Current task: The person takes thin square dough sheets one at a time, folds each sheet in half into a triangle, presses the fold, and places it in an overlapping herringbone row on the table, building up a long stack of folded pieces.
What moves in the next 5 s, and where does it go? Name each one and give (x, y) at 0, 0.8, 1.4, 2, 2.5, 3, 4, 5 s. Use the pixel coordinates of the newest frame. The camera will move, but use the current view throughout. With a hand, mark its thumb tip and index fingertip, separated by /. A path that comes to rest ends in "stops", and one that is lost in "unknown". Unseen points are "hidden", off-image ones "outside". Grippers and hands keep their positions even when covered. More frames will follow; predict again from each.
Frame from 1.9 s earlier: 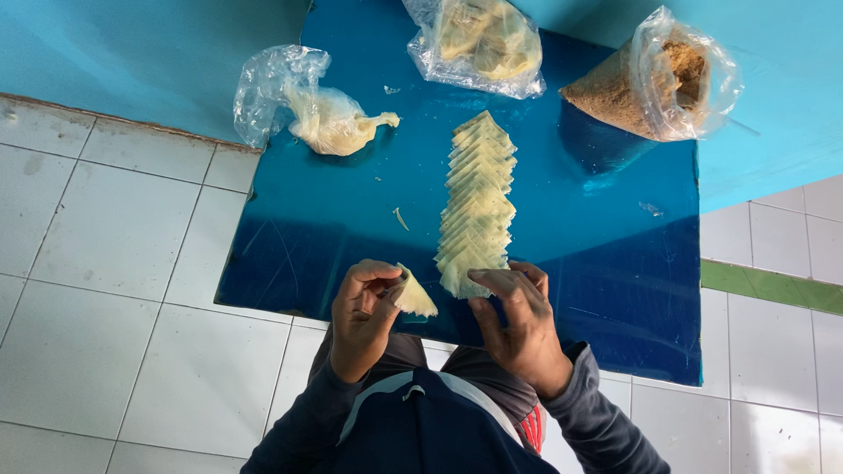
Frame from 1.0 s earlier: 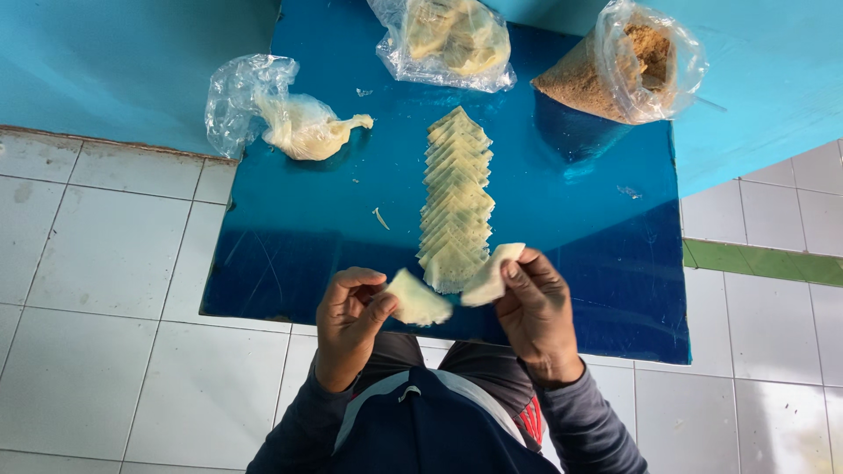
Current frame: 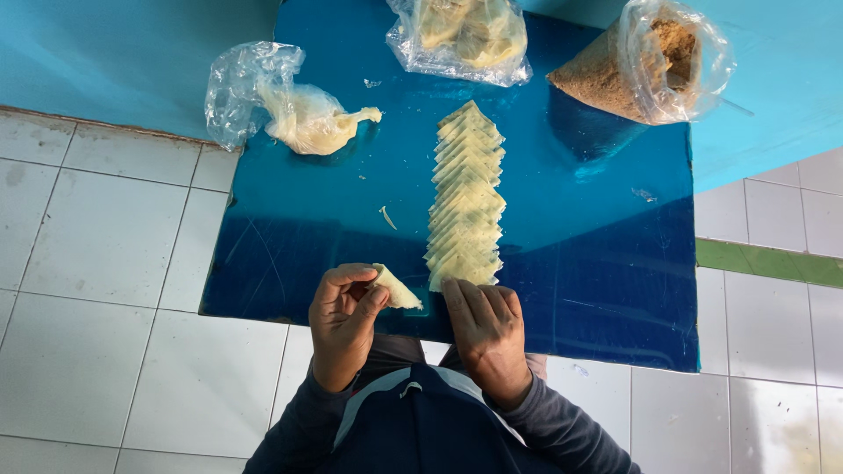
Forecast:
small bunch of thin dough sheets: (396, 290) (428, 293) (429, 308) (434, 312) (404, 314) (376, 303) (447, 367) (445, 378)
thin pale dough sheet: hidden hidden hidden hidden (491, 294) (458, 281) stops
left hand: (380, 294)/(371, 275) (414, 301)/(415, 280) (410, 308)/(407, 295) (428, 331)/(421, 307) (389, 315)/(373, 297) (361, 304)/(346, 288) (426, 368)/(429, 351) (443, 384)/(442, 362)
right hand: (451, 304)/(449, 277) (424, 322)/(436, 288) (460, 300)/(452, 290) (444, 333)/(445, 321) (515, 290)/(508, 276) (455, 311)/(450, 283) (490, 362)/(485, 320) (463, 362)/(463, 349)

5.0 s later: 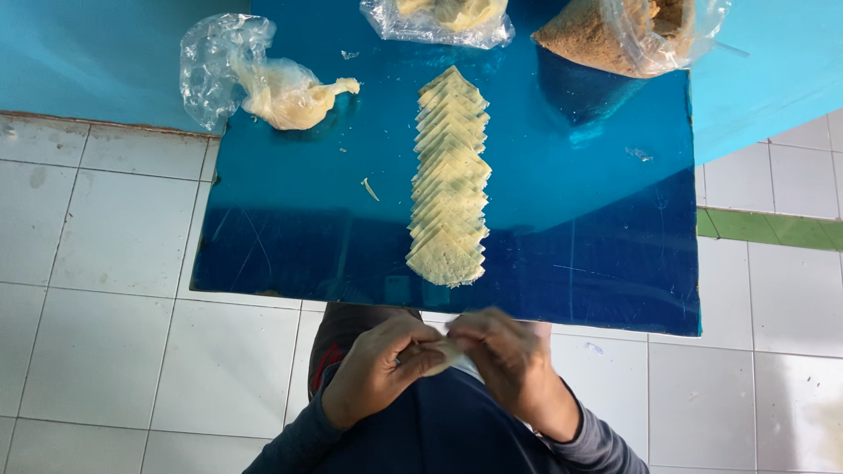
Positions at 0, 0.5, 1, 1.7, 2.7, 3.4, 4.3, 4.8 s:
small bunch of thin dough sheets: (441, 352) (426, 344) (422, 346) (435, 343) (444, 327) (442, 329) (436, 333) (404, 336)
thin pale dough sheet: (445, 258) (447, 256) (448, 256) (445, 255) hidden hidden hidden (444, 304)
left hand: (440, 359)/(439, 337) (433, 358)/(429, 342) (431, 355)/(428, 340) (440, 333)/(448, 317) (449, 348)/(446, 340) (437, 338)/(435, 329) (436, 331)/(428, 326) (381, 316)/(385, 314)
right hand: (458, 336)/(457, 322) (463, 287)/(459, 272) (474, 289)/(462, 275) (477, 262)/(474, 258) (466, 330)/(456, 314) (463, 321)/(466, 296) (454, 322)/(452, 297) (489, 296)/(484, 289)

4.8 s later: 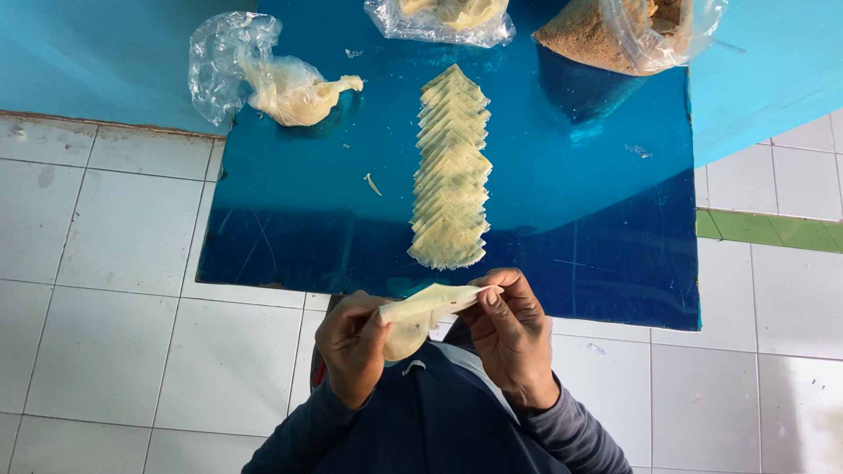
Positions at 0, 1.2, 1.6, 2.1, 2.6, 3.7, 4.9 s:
small bunch of thin dough sheets: (406, 332) (355, 324) (357, 325) (370, 335) (419, 359) (413, 339) (386, 307)
thin pale dough sheet: (445, 299) (458, 247) (450, 245) (447, 254) (447, 254) (447, 254) hidden
thin pale dough sheet: hidden hidden hidden hidden hidden (450, 309) (415, 253)
left hand: (383, 311)/(387, 310) (327, 308)/(332, 306) (331, 311)/(333, 310) (352, 317)/(357, 317) (417, 347)/(417, 348) (435, 312)/(432, 302) (397, 278)/(381, 257)
right hand: (490, 292)/(485, 286) (449, 269)/(450, 248) (438, 277)/(438, 254) (556, 283)/(565, 266) (453, 342)/(449, 327) (460, 314)/(460, 289) (424, 259)/(426, 232)

